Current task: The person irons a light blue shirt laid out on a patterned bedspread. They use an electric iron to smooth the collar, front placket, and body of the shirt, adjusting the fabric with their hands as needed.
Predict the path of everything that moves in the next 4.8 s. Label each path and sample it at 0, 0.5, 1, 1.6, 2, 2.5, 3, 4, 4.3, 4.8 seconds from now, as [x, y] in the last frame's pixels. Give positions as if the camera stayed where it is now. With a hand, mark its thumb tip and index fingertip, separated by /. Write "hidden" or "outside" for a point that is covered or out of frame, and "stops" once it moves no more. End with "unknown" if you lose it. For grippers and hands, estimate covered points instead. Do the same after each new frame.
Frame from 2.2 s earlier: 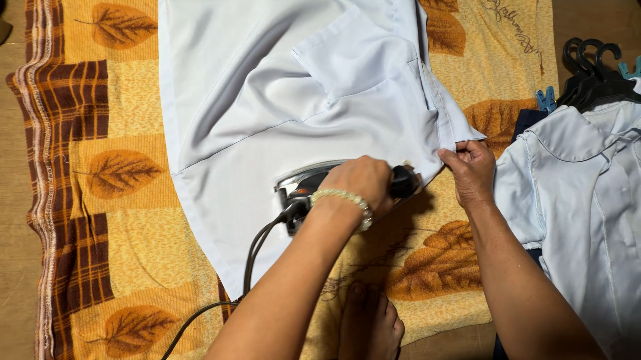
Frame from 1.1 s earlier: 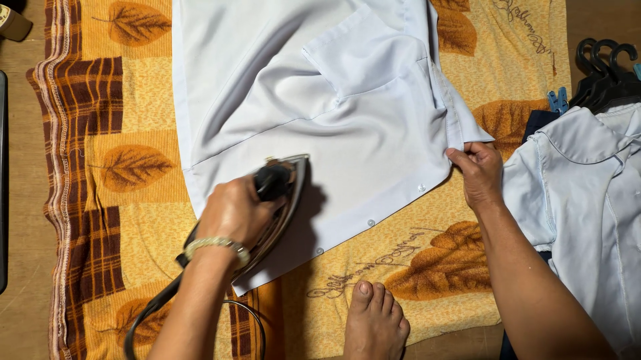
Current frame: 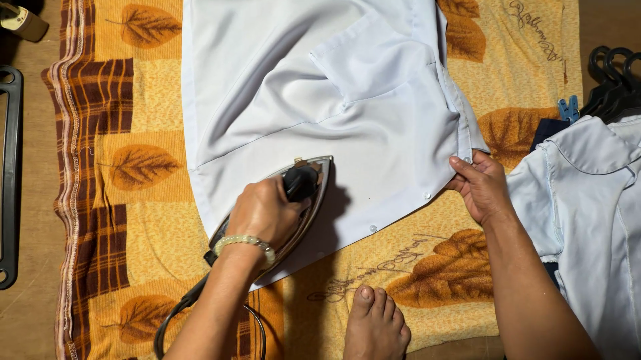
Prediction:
black and chrome electric iron: [278, 212] [337, 200] [301, 166] [230, 213] [354, 149] [298, 165] [228, 227] [289, 192] [246, 231] [319, 217]
light blue button-up shirt: [322, 115] [320, 115] [321, 106] [322, 113] [322, 108] [329, 99] [325, 116] stops
left hand: [309, 203]/[292, 199] [367, 208]/[359, 197] [331, 150]/[314, 144] [248, 202]/[232, 203] [389, 140]/[380, 133] [326, 151]/[313, 142] [250, 222]/[244, 213] [317, 180]/[301, 174] [269, 225]/[263, 218] [343, 236]/[332, 228]
right hand: [450, 158]/[449, 153] [454, 156]/[458, 153] [455, 158]/[461, 158] stops

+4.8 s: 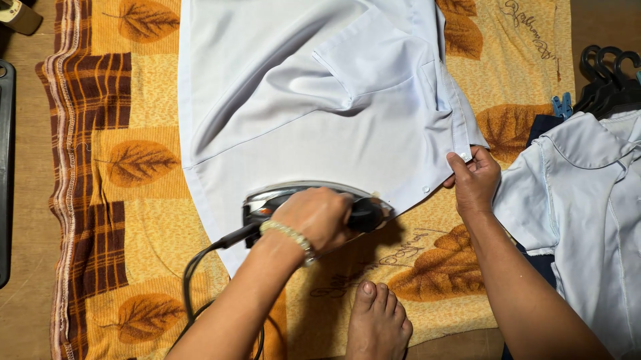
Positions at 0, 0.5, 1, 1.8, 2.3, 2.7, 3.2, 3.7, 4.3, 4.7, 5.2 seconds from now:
black and chrome electric iron: [319, 212] [339, 168] [259, 215] [350, 189] [307, 175] [261, 223] [289, 213] [351, 154] [231, 225] [314, 204] [347, 179]
left hand: [342, 230]/[332, 223] [375, 163]/[363, 158] [288, 208]/[279, 199] [380, 202]/[370, 194] [337, 167]/[325, 158] [289, 215]/[270, 212] [330, 207]/[313, 206] [391, 138]/[376, 137] [250, 211]/[237, 212] [350, 198]/[331, 194] [384, 167]/[372, 161]
right hand: [449, 154]/[455, 155] [451, 155]/[457, 155] [449, 156]/[455, 156] [449, 155]/[454, 155] [450, 156]/[454, 156] [451, 155]/[449, 140] [459, 153]/[463, 151] [457, 155]/[461, 154] [452, 157]/[456, 159] stops

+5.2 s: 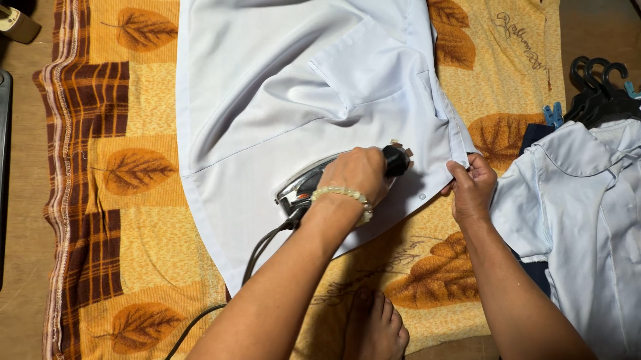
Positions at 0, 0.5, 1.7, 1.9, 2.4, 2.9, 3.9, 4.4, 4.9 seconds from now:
black and chrome electric iron: [346, 183] [317, 178] [358, 183] [360, 169] [221, 196] [236, 201] [221, 246] [316, 206] [355, 172]
left hand: [382, 171]/[369, 165] [348, 175]/[338, 167] [394, 178]/[387, 170] [396, 157]/[390, 153] [237, 173]/[214, 174] [261, 184]/[239, 182] [238, 242]/[225, 237] [348, 213]/[337, 203] [390, 159]/[386, 154]

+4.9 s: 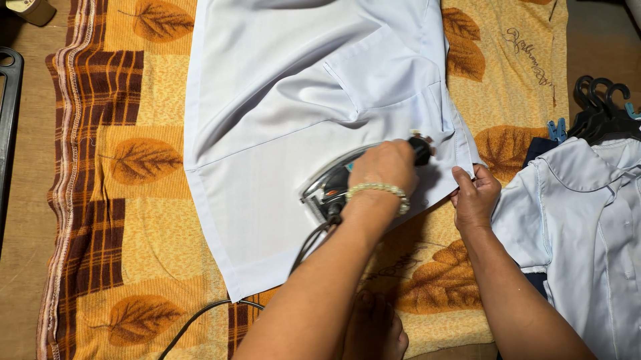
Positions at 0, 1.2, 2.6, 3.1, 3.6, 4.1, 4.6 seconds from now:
black and chrome electric iron: [366, 177] [321, 197] [257, 207] [318, 164] [219, 239] [249, 196] [290, 170]
left hand: [401, 165]/[397, 161] [361, 194]/[345, 191] [279, 195]/[259, 193] [344, 151]/[337, 146] [234, 219]/[222, 223] [276, 179]/[252, 177] [315, 158]/[306, 151]
right hand: [454, 168]/[457, 171] [448, 170]/[450, 174] [413, 164]/[407, 151] [415, 176]/[415, 175] [413, 177]/[413, 170] [402, 167]/[404, 169] [306, 131]/[300, 119]

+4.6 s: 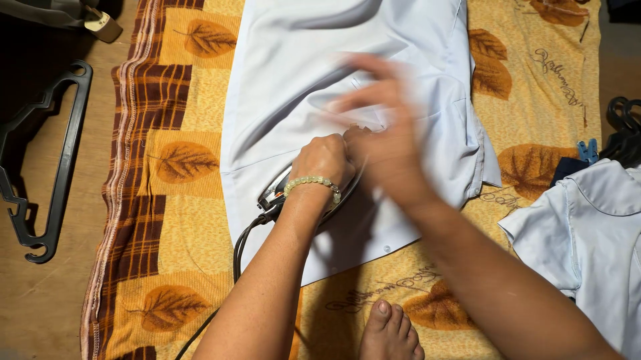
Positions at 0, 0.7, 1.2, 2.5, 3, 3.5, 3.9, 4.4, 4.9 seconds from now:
black and chrome electric iron: [320, 175] [261, 232] [252, 128] [230, 232] [218, 221] [227, 241] [221, 202] [296, 183] [240, 190]
left hand: [344, 164]/[337, 158] [279, 215]/[263, 213] [272, 106]/[253, 104] [243, 232]/[246, 210] [237, 218]/[233, 205] [239, 234]/[241, 214] [239, 198]/[230, 188] [311, 174]/[298, 165] [262, 185]/[249, 174]
right hand: [340, 138]/[336, 127] [304, 119]/[311, 110] [365, 193]/[367, 178] [369, 206]/[369, 192] [369, 205]/[370, 192] [369, 203]/[369, 190] [361, 204]/[361, 188] [353, 199]/[350, 182] [341, 207]/[340, 197]

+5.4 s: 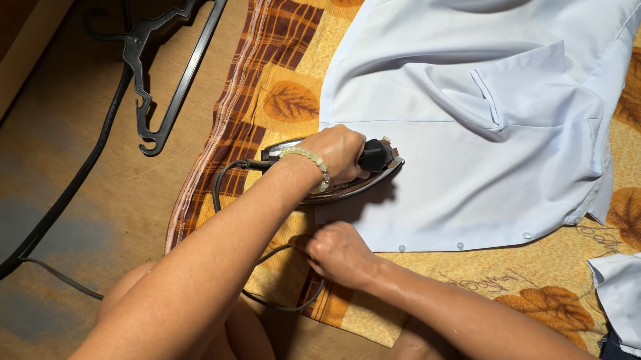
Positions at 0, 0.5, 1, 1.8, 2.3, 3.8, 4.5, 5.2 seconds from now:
black and chrome electric iron: [335, 168] [339, 165] [336, 153] [344, 135] [335, 150] [333, 154] [353, 138] [420, 157]
left hand: [363, 173]/[353, 158] [362, 174]/[355, 159] [363, 155]/[355, 145] [373, 130]/[357, 117] [362, 145]/[350, 132] [362, 155]/[352, 148] [382, 134]/[365, 121] [459, 167]/[447, 153]
right hand: [311, 256]/[315, 254] [292, 246]/[294, 245] [318, 256]/[323, 254] [369, 268]/[374, 253] [345, 264]/[345, 252] [345, 324]/[357, 323] [376, 307]/[365, 296] [579, 172]/[597, 172]

